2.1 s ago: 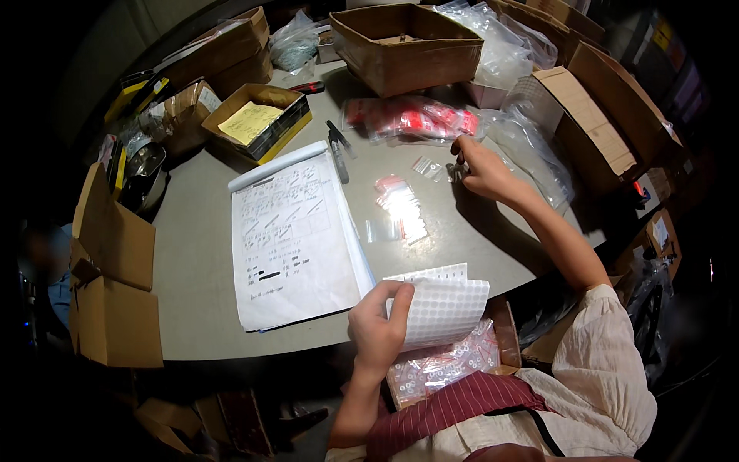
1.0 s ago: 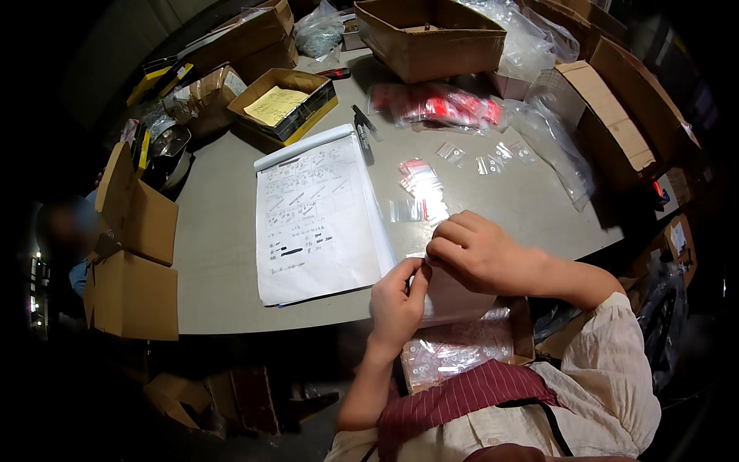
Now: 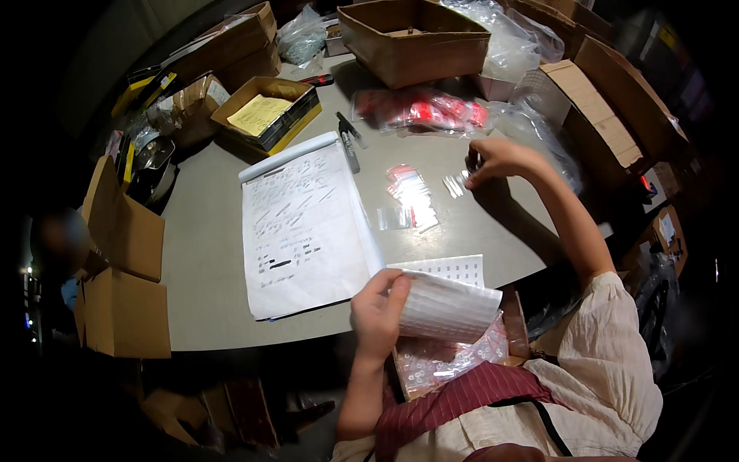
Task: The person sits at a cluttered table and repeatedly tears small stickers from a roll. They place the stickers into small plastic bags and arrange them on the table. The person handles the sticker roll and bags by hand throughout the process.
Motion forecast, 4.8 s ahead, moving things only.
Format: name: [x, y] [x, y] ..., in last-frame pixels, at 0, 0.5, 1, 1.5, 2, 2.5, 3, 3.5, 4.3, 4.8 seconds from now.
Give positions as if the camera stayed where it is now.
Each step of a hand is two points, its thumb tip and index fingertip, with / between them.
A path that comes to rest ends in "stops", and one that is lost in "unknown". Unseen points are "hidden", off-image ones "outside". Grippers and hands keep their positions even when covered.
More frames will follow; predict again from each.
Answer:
white sticker sheet roll: [446, 303] [375, 330] [402, 293] [441, 289] [443, 304] [443, 303] [449, 321] [442, 307] [452, 287] [455, 283]
small clear zip bag: [456, 185] [473, 212] hidden hidden hidden hidden hidden hidden hidden hidden
left hand: [401, 280]/[409, 278] [340, 285]/[354, 286] [358, 268]/[370, 270] [393, 274]/[394, 271] [434, 306]/[417, 293] [450, 329]/[432, 294] [436, 311]/[428, 298] [419, 297]/[415, 287] [432, 263]/[430, 259] [437, 257]/[432, 254]
right hand: [470, 184]/[479, 161] [474, 221]/[459, 190] [478, 240]/[463, 244] [464, 267]/[456, 245] [485, 318]/[470, 295] [475, 319]/[468, 292] [467, 307]/[466, 290] [456, 294]/[465, 275] [462, 242]/[448, 181] [487, 250]/[477, 227]

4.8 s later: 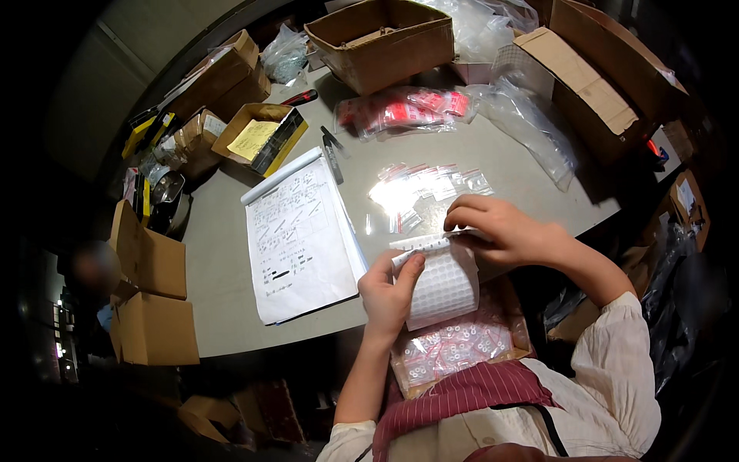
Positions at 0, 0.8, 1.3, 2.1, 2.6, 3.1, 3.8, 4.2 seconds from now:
white sticker sheet roll: [439, 280] [439, 278] [439, 276] [435, 274] [435, 273] [441, 278] [451, 301] [450, 288]
small clear zip bag: [476, 182] [480, 186] hidden hidden [480, 170] [499, 174] stops
left hand: [418, 256]/[415, 253] [416, 259]/[413, 253] [417, 259]/[413, 254] [414, 254]/[410, 249] [410, 255]/[407, 248] [415, 265]/[412, 258] [426, 288]/[423, 280] [430, 280]/[426, 274]
right hand: [470, 244]/[455, 222] [482, 188]/[483, 183] [461, 177]/[462, 166] [441, 180]/[428, 170] [488, 167]/[492, 140] [482, 242]/[468, 211] [495, 234]/[491, 207] [498, 238]/[492, 216]

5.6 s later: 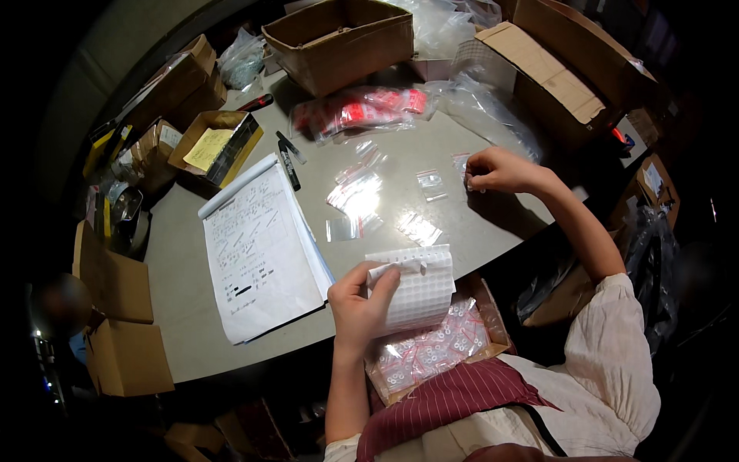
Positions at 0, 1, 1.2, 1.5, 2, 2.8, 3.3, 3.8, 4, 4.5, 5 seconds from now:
white sticker sheet roll: [416, 286] [410, 280] [407, 280] [407, 279] [414, 278] [410, 284] [410, 274] [410, 273] [416, 277] [411, 274] [407, 273]
small clear zip bag: [432, 185] [414, 192] [420, 183] [420, 183] [420, 183] [420, 183] hidden hidden hidden hidden hidden
small clear zip bag: [371, 155] [371, 155] [371, 155] [371, 155] [376, 162] [414, 154] hidden hidden hidden hidden hidden
left hand: [394, 273]/[391, 265] [387, 270]/[386, 262] [386, 265]/[384, 259] [385, 266]/[383, 259] [392, 265]/[387, 263] [378, 258]/[382, 258] [373, 257]/[379, 271] [373, 258]/[378, 272] [381, 261]/[380, 277] [374, 261]/[375, 272] [371, 259]/[374, 265]
right hand: [472, 185]/[475, 184] [433, 203]/[421, 187] [435, 257]/[415, 237] [431, 256]/[416, 238] [390, 162]/[392, 157] [395, 251]/[384, 238] [382, 183]/[374, 172] [394, 157]/[396, 154] [423, 151]/[423, 150] [424, 157]/[434, 142] [375, 178]/[375, 165]

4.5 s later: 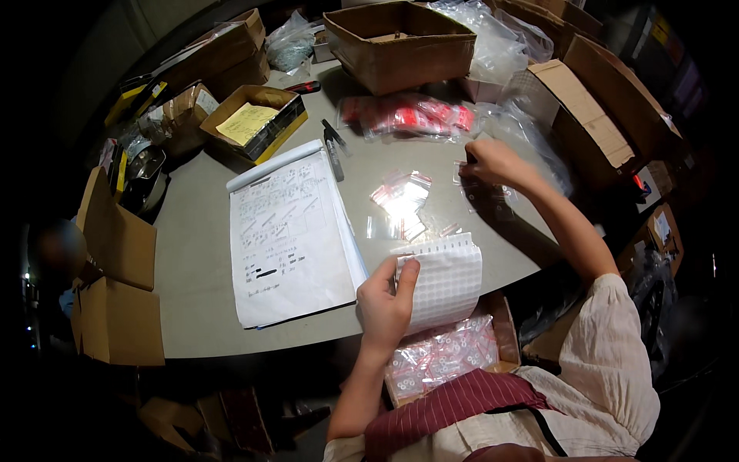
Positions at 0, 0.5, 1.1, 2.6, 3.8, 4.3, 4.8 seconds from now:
white sticker sheet roll: [445, 282] [441, 280] [447, 286] [448, 287] [450, 287] [451, 286] [447, 304]
left hand: [412, 263]/[408, 276] [410, 261]/[408, 268] [414, 261]/[416, 264] [410, 263]/[411, 262] [413, 261]/[414, 265] [415, 271]/[413, 274] [420, 277]/[419, 273]
right hand: [463, 172]/[474, 160] [416, 184]/[418, 171] [431, 186]/[429, 177] [447, 190]/[449, 184] [439, 177]/[440, 168] [436, 174]/[439, 155] [461, 276]/[448, 245]

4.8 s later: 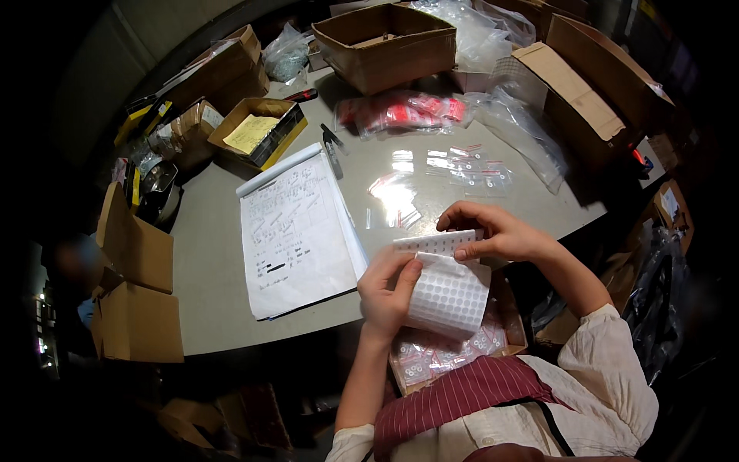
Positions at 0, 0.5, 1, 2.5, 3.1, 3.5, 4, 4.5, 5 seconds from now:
white sticker sheet roll: [446, 286] [453, 303] [452, 298] [427, 300] stops
left hand: [417, 262]/[416, 258] [419, 289]/[418, 280] [423, 286]/[423, 278] [390, 279]/[392, 276] stops
right hand: [456, 259]/[444, 230] [467, 269]/[460, 258] [470, 263]/[464, 248] [466, 229]/[471, 221] [481, 211]/[473, 200] [484, 217]/[486, 201] [477, 266]/[471, 245] [485, 226]/[483, 211] [495, 221]/[496, 211]

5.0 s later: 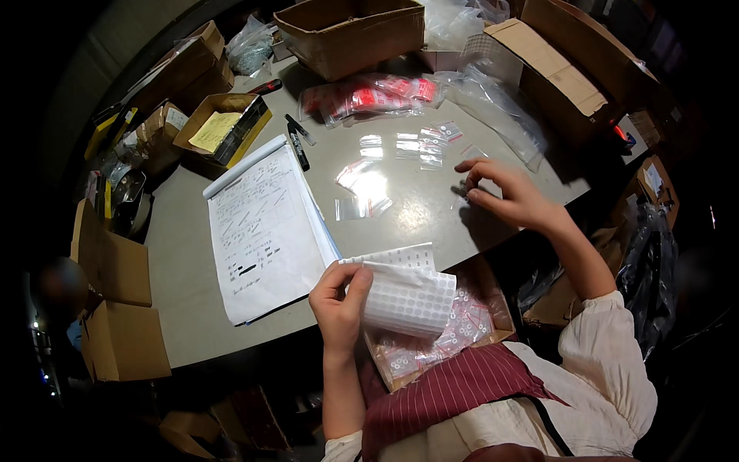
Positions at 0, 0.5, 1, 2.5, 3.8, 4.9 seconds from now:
right hand: [473, 203]/[474, 193] [478, 200]/[484, 183] [434, 252]/[424, 239] [464, 202]/[460, 183] [427, 242]/[423, 224] [413, 143]/[417, 143]

